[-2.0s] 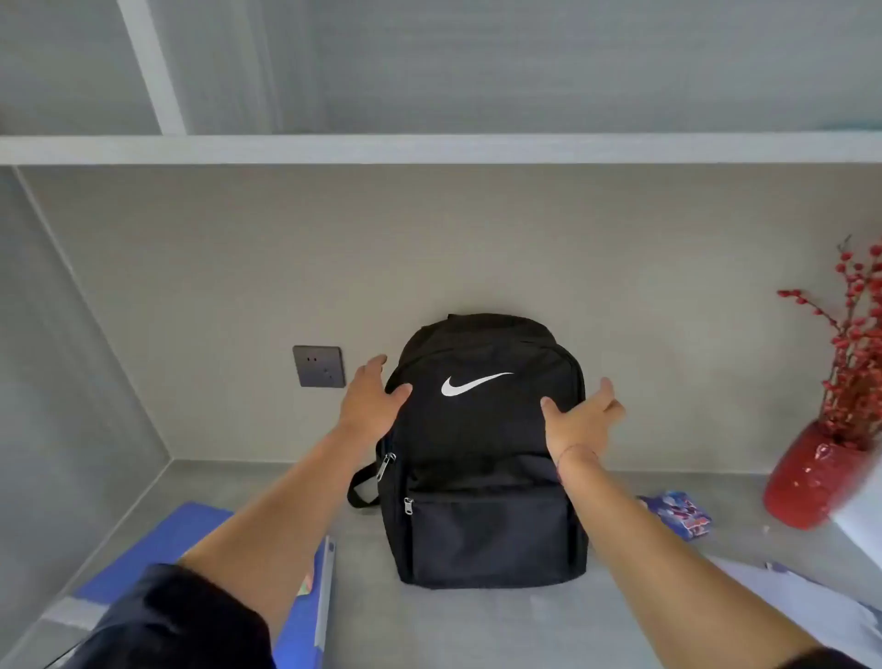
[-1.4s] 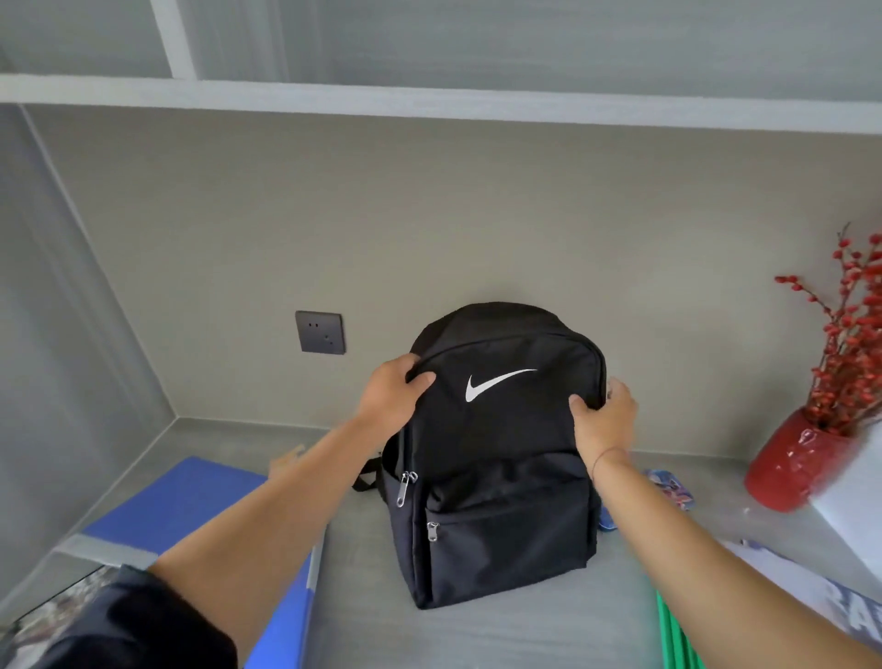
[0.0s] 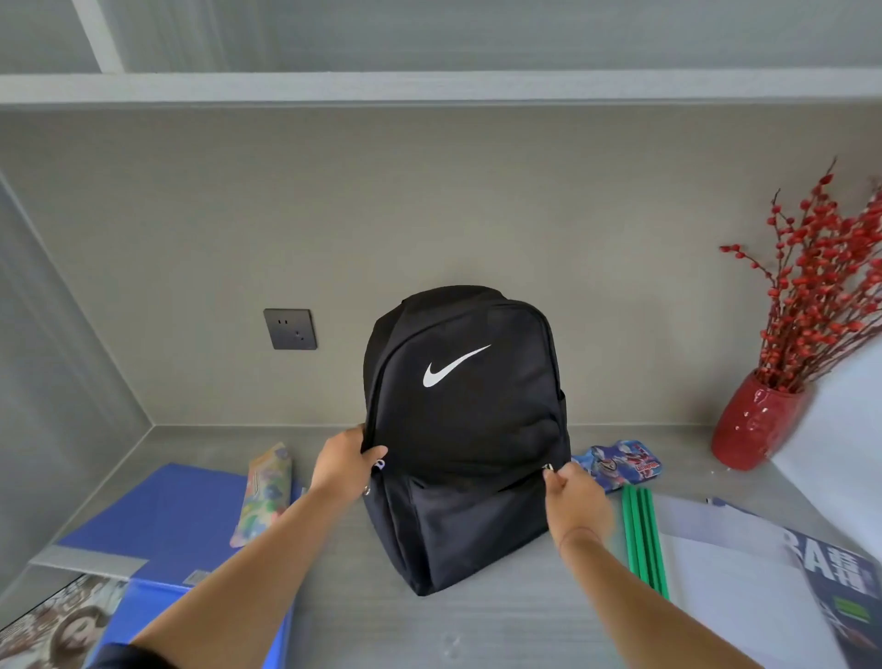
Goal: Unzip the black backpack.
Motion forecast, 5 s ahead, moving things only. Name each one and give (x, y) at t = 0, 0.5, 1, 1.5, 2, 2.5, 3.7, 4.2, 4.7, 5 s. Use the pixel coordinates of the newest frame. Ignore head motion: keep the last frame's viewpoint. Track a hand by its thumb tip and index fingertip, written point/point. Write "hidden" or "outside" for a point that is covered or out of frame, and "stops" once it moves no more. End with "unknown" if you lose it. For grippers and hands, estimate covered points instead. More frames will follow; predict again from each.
black Nike backpack: (466, 436) (467, 439) (473, 437) (473, 438) (471, 445) (462, 449) (459, 464) (476, 475) (434, 462) (460, 512)
left hand: (378, 445)/(374, 444) (389, 439)/(371, 460) (343, 488)/(363, 462) (379, 500)/(377, 476) (395, 421)/(379, 417) (373, 375)/(369, 385) (438, 310)/(438, 323) (472, 313)/(472, 322) (361, 385)/(349, 398) (393, 541)/(368, 554)
right hand: (553, 465)/(557, 482) (532, 474)/(546, 458) (372, 530)/(363, 489) (377, 476)/(379, 485) (405, 346)/(404, 351) (456, 312)/(456, 317) (590, 434)/(588, 444) (505, 572)/(514, 568) (534, 376)/(523, 381) (480, 407)/(464, 402)

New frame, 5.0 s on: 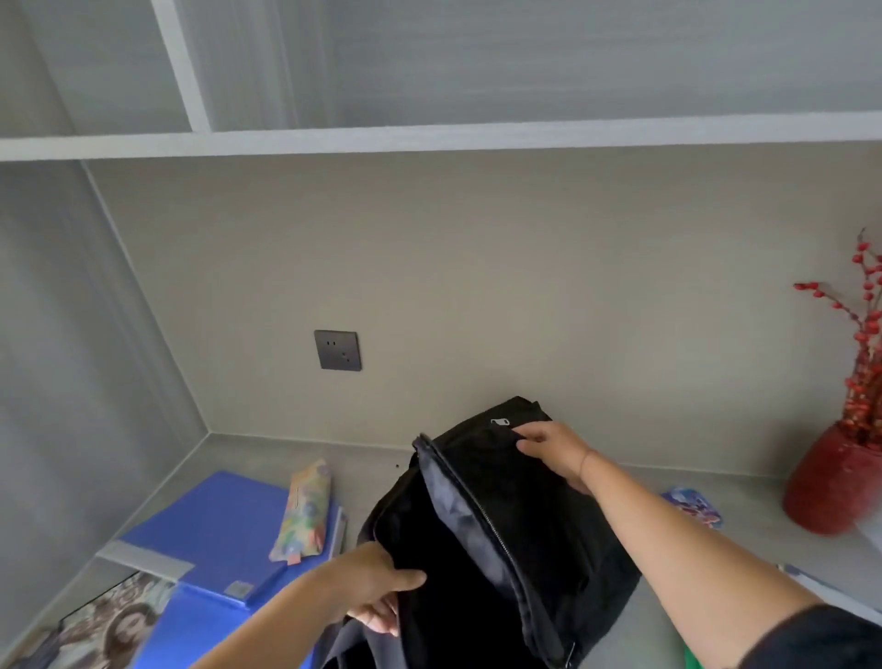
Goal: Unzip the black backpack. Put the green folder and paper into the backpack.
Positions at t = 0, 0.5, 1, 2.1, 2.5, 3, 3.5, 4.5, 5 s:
black Nike backpack: (493, 552) (492, 565) (486, 575) (477, 593) (444, 540) stops
clear green-spined folders with paper: (801, 637) (801, 637) (801, 637) (801, 637) (801, 637) outside outside outside outside
left hand: (423, 582)/(398, 591) (431, 498)/(433, 478) (429, 488)/(415, 515) (485, 489)/(473, 464) (677, 595)/(653, 575) (755, 662)/(688, 651) (743, 664)/(672, 641) (735, 615)/(713, 573) (714, 558)/(701, 565)
right hand: (519, 446)/(502, 439) (437, 653)/(437, 602) (593, 564)/(588, 584) (603, 538)/(611, 537) (825, 656)/(861, 666) outside outside outside (874, 628)/(856, 623)

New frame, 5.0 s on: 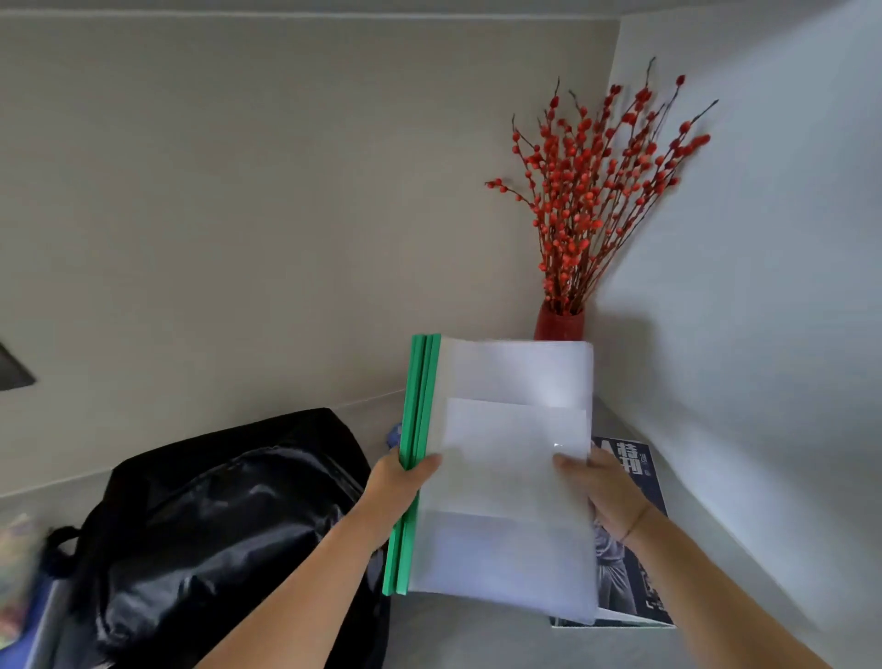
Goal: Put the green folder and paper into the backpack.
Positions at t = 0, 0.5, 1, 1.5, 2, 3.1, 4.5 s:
black Nike backpack: (227, 552) (227, 552) (279, 575) (299, 567) (291, 571) (298, 583) (298, 587)
clear green-spined folders with paper: (493, 472) (298, 626) outside outside outside outside (224, 651)
left hand: (439, 453)/(430, 464) (257, 581)/(250, 583) outside/(168, 618) outside/(180, 610) (175, 591)/(172, 580) (173, 665)/(169, 628) (188, 586)/(191, 569)
right hand: (551, 458)/(542, 459) (383, 583)/(382, 568) outside outside outside outside/(319, 652) (302, 649)/(300, 654)

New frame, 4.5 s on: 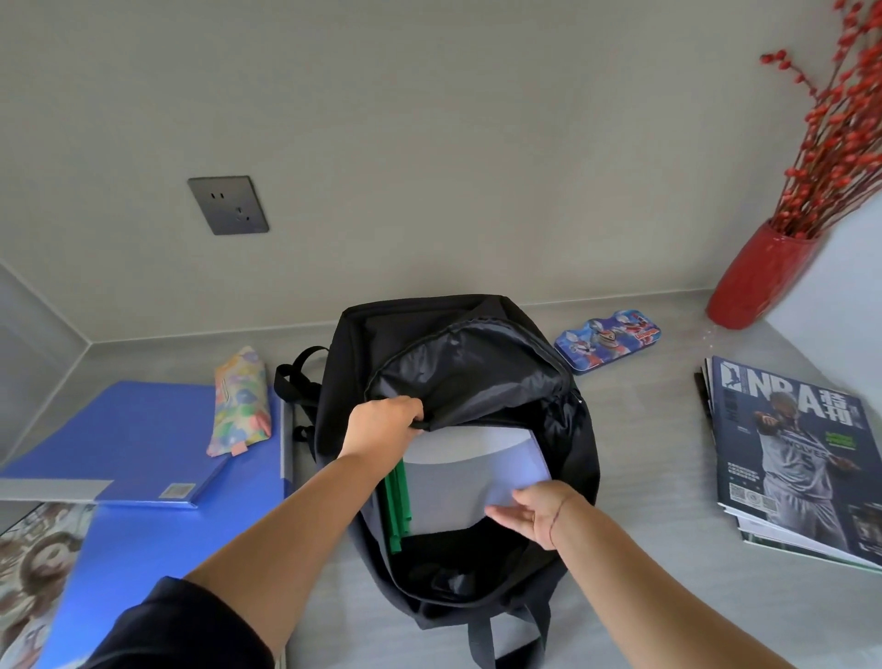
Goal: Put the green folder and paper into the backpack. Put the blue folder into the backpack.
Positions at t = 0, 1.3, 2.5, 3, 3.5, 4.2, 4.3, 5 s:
black Nike backpack: (455, 455) (445, 407) stops
clear green-spined folders with paper: (458, 476) (421, 461) stops
blue plastic folders: (158, 490) (158, 490) (183, 498) (188, 515) (174, 507) (136, 415) (139, 415) (396, 447)
left hand: (423, 418)/(420, 406) (85, 529)/(106, 534) (49, 516)/(41, 516) (109, 492)/(73, 527) (90, 503)/(89, 502) (54, 484)/(77, 452) (57, 478)/(79, 461) (318, 436)/(323, 455)
right hand: (511, 495)/(501, 499) (250, 441)/(246, 435) (265, 410)/(274, 426) (250, 480)/(267, 478) (230, 473)/(245, 459) (191, 448)/(203, 415) (179, 452)/(209, 422) (452, 417)/(449, 395)

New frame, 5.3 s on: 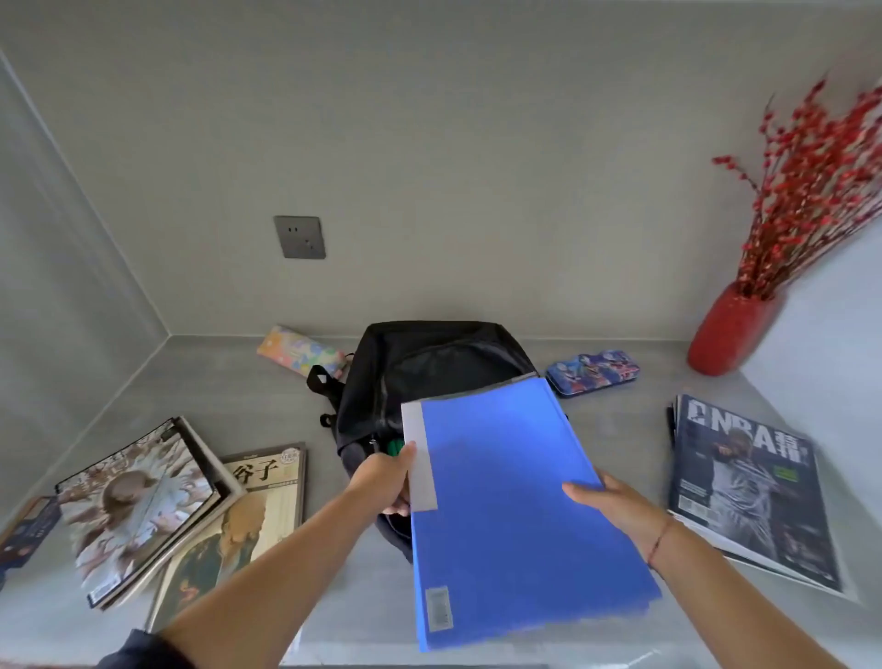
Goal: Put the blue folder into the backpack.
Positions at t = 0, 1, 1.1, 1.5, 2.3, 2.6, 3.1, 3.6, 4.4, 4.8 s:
black Nike backpack: (434, 428) (446, 435) (446, 434) (448, 438) (447, 445) (447, 444) (445, 443) (443, 434) (461, 463) (460, 466)
blue plastic folders: (517, 513) (516, 549) (519, 546) (510, 535) (502, 534) (502, 533) (498, 529) (471, 493) (472, 478) (465, 472)
left hand: (411, 443)/(411, 487) (406, 424)/(419, 412) (419, 416)/(422, 413) (439, 402)/(429, 408) (409, 417)/(417, 420) (385, 414)/(401, 410) (386, 410)/(392, 410) (392, 408)/(400, 405) (455, 410)/(465, 410) (457, 410)/(461, 408)
right hand: (559, 488)/(550, 472) (568, 539)/(553, 530) (568, 532)/(552, 527) (557, 523)/(539, 533) (547, 501)/(537, 504) (544, 495)/(535, 496) (541, 494)/(533, 496) (510, 461)/(506, 466) (516, 456)/(514, 459) (506, 478)/(505, 482)

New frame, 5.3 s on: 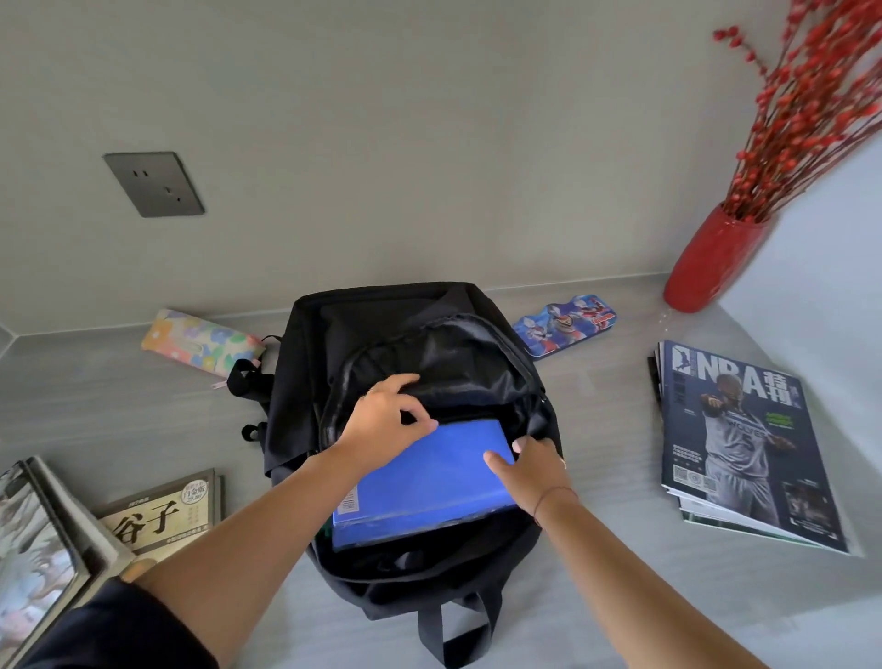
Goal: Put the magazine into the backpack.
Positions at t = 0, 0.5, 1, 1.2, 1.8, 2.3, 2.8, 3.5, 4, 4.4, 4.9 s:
black Nike backpack: (413, 444) (382, 388) (382, 388) (382, 388) (382, 388) (382, 388) (382, 388) (382, 388) (382, 388) (410, 426) (420, 437)
blue plastic folders: (425, 480) (450, 448) (450, 448) (450, 448) (450, 448) (450, 448) (450, 448) (450, 448) (450, 448) (450, 448) hidden
stack of NBA magazines: (744, 441) (744, 441) (759, 440) (753, 440) (740, 446) (770, 389) (777, 370) (701, 385) (551, 499) (504, 574) (420, 469)
left hand: (429, 418)/(430, 427) (596, 359)/(586, 346) (689, 397)/(656, 391) (694, 407)/(674, 411) (711, 410)/(691, 414) (728, 373)/(722, 354) (730, 369)/(717, 345) (653, 338)/(635, 362) (403, 439)/(391, 378) (356, 355)/(361, 364) (352, 361)/(361, 371)
right hand: (494, 450)/(513, 452) (670, 409)/(685, 397) (816, 447)/(821, 455) (821, 451)/(826, 462) (792, 456)/(788, 451) (816, 411)/(811, 384) (836, 399)/(823, 368) (756, 384)/(745, 368) (605, 492)/(588, 477) (561, 573)/(537, 526) (463, 449)/(456, 442)

